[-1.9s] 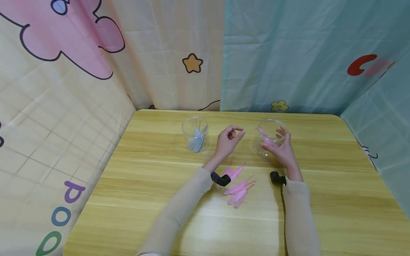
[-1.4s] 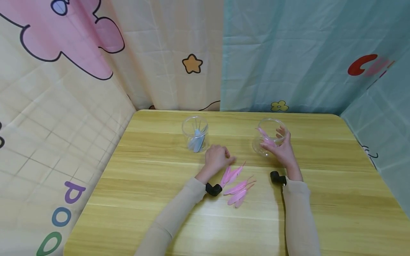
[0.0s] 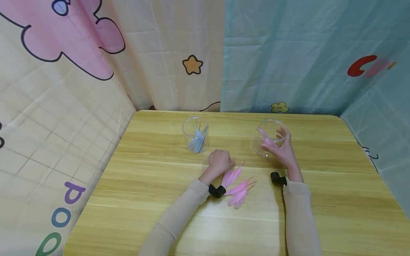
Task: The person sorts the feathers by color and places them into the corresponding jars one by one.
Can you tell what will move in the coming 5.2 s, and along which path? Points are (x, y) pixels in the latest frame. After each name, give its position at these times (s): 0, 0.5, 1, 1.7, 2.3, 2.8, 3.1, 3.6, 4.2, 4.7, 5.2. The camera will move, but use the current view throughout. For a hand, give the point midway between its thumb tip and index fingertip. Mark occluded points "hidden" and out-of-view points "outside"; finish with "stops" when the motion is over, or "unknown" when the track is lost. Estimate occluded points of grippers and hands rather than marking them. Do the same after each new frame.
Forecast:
pink feather: (227, 177) (230, 171) (244, 146) (263, 128) (268, 140) hidden hidden hidden hidden hidden hidden
left hand: (229, 164) (231, 157) (244, 129) (256, 110) (251, 126) (244, 156) (244, 164) (244, 165) (242, 167) (238, 167) (240, 164)

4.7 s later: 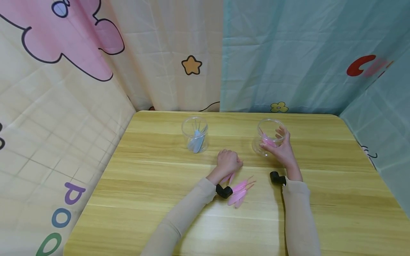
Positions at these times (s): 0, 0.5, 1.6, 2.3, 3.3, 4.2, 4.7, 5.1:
pink feather: (231, 178) (232, 173) (261, 121) (267, 140) hidden hidden hidden hidden
pink feather: (228, 180) (228, 180) (228, 180) (228, 180) hidden (238, 162) (259, 128) (263, 125)
left hand: (238, 167) (239, 163) (254, 107) (253, 133) (237, 172) (248, 151) (256, 118) (258, 117)

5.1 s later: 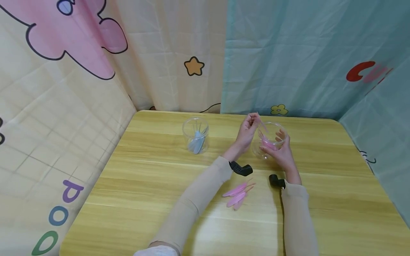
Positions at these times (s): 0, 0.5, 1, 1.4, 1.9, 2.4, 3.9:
pink feather: (264, 128) (266, 142) hidden hidden hidden hidden hidden
pink feather: (236, 190) (236, 190) (236, 190) (236, 190) (236, 190) (235, 190) (266, 139)
left hand: (259, 119) (260, 131) (252, 149) (251, 180) (249, 186) (248, 181) (264, 123)

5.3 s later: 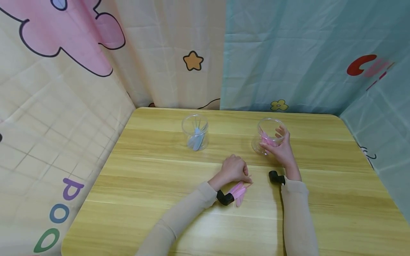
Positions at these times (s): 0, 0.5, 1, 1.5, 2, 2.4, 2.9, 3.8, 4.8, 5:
pink feather: (236, 188) (236, 187) (237, 181) (256, 152) (266, 125) (266, 138) hidden hidden hidden hidden
pink feather: (239, 193) (239, 193) (239, 193) (239, 193) (239, 193) (239, 193) (239, 193) (234, 195) (233, 185) (240, 170)
left hand: (248, 181) (247, 179) (247, 169) (259, 132) (260, 111) (261, 119) (252, 156) (247, 188) (247, 178) (251, 167)

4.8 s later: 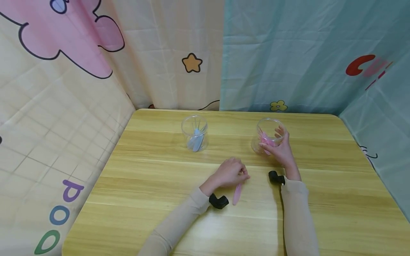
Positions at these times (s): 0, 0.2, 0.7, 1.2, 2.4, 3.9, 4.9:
pink feather: (233, 186) (239, 171) (256, 129) (268, 124) hidden hidden hidden
pink feather: (238, 193) (238, 193) (238, 193) (238, 193) (238, 193) hidden (227, 201)
left hand: (247, 179) (251, 168) (255, 118) (263, 112) (253, 143) (236, 193) (236, 182)

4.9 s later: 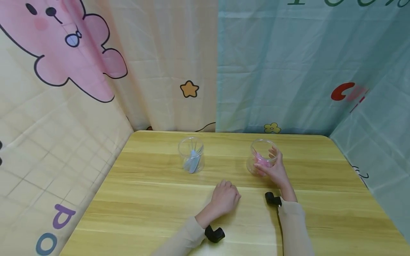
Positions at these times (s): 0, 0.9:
pink feather: (234, 208) (258, 140)
left hand: (237, 198) (255, 131)

